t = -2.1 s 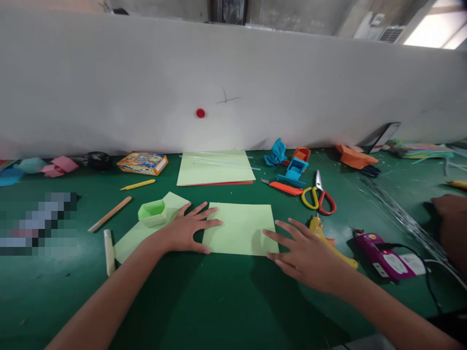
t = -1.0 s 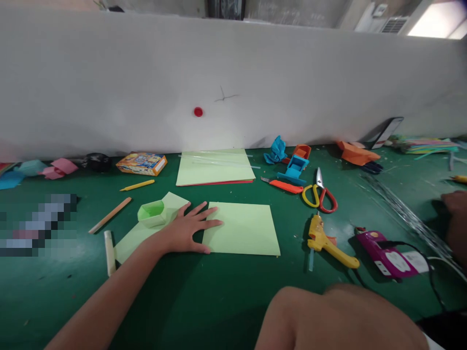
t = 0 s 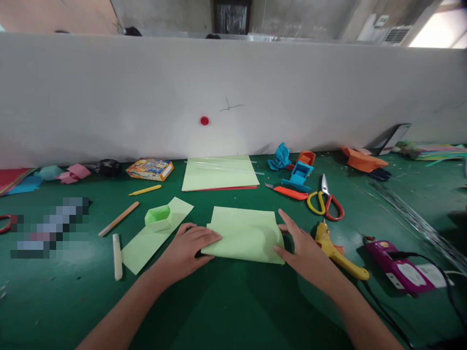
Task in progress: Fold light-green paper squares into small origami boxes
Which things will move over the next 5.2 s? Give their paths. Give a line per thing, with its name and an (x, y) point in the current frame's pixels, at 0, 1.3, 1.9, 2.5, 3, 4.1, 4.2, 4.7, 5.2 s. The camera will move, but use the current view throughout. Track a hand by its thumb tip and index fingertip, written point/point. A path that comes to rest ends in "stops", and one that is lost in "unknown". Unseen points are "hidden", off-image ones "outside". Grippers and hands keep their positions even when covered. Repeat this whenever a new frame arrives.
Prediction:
light-green paper sheet: (244, 236) (229, 249) (234, 255) (235, 264) stops
orange utility knife: (289, 193) (289, 193) (286, 193) (225, 249) (213, 251) stops
left hand: (210, 254)/(221, 238) (206, 259)/(213, 226) (211, 265)/(219, 230) (206, 276)/(212, 228) (208, 279)/(213, 230) (207, 281)/(214, 230) (207, 282)/(214, 230) (207, 282)/(214, 231) (211, 279)/(216, 230)
right hand: (277, 244)/(279, 210) (290, 227)/(275, 222) (292, 196)/(281, 188) (234, 251)/(217, 243) (226, 252)/(211, 247) stops

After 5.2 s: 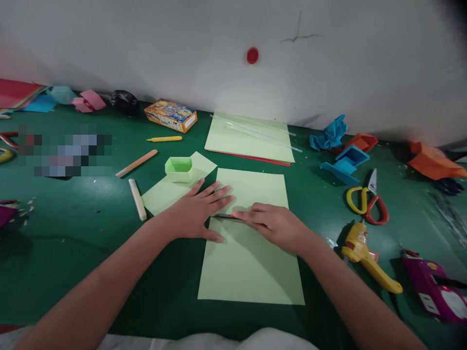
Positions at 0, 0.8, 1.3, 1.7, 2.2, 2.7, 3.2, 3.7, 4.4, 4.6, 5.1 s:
orange utility knife: (237, 218) (242, 219) (241, 218) (241, 218) (246, 218) (251, 218) (252, 216) (255, 217) (258, 216) stops
left hand: (225, 243)/(236, 198) (224, 244)/(235, 197) (227, 234)/(237, 199) unknown
right hand: (249, 221)/(232, 213) (252, 221)/(236, 213) (252, 221)/(235, 213) (252, 221)/(236, 213) (257, 221)/(240, 214) (259, 219)/(242, 212) (261, 219)/(244, 212) (264, 218)/(247, 211) (265, 218)/(249, 212) stops

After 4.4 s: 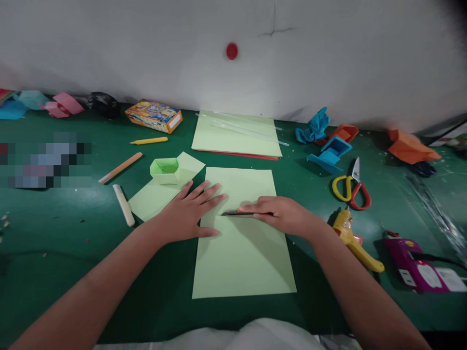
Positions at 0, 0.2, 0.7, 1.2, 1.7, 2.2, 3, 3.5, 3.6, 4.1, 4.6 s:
orange utility knife: (246, 213) (246, 213) (249, 212) (251, 212) (254, 212) (258, 212) (262, 212) (268, 211) (269, 211) (274, 210) (278, 209)
right hand: (255, 214)/(238, 209) (256, 214)/(239, 208) (258, 213)/(240, 208) (259, 214)/(243, 209) (262, 214)/(245, 209) (265, 215)/(249, 209) (274, 213)/(252, 211) (278, 212)/(258, 209) (280, 212)/(259, 209) (285, 210)/(263, 208) (289, 208)/(266, 207)

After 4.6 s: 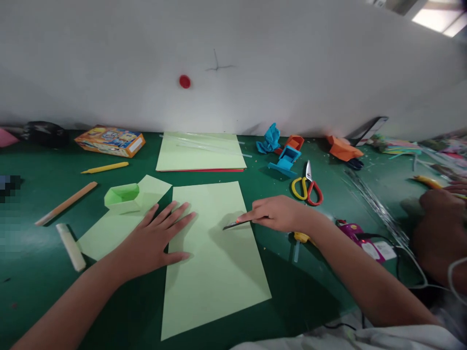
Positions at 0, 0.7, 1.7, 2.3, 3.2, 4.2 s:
orange utility knife: (246, 222) (254, 220) (278, 216) (280, 217) (265, 219) (263, 224)
right hand: (255, 219)/(235, 222) (265, 218)/(245, 220) (283, 217)/(265, 217) (285, 220)/(267, 215) (271, 222)/(254, 220) (269, 230)/(253, 219)

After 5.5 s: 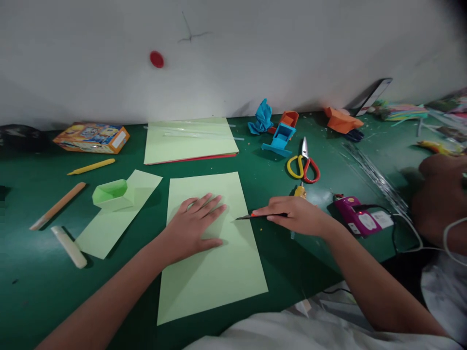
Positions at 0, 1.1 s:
orange utility knife: (261, 216) (270, 212)
right hand: (270, 215)/(252, 214) (280, 211)/(262, 211)

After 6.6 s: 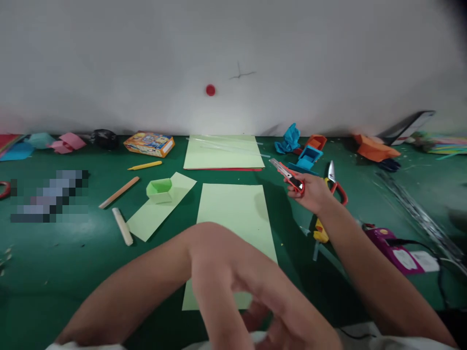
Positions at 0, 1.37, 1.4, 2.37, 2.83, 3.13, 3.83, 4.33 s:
light-green paper sheet: (232, 231) (232, 231) (232, 231) (242, 242) (244, 241) (243, 242) (247, 273) (244, 276)
orange utility knife: (290, 179) (286, 175) (286, 175) (279, 177) stops
yellow hot glue gun: (321, 231) (321, 231) (321, 231) (321, 231) (328, 232) (338, 242) (346, 246) (346, 246)
left hand: outside/(293, 347) (196, 223)/(204, 221) (198, 225)/(206, 220) (204, 239)/(217, 223) (205, 235)/(220, 217) (207, 237)/(219, 210) (212, 251)/(219, 215) (207, 230)/(212, 208)
right hand: (293, 177)/(287, 173) (282, 185)/(288, 171) (281, 186)/(288, 170) (282, 190)/(275, 181) (334, 251)/(336, 221) (353, 260)/(351, 226) (266, 238)/(258, 212) (263, 233)/(258, 210)

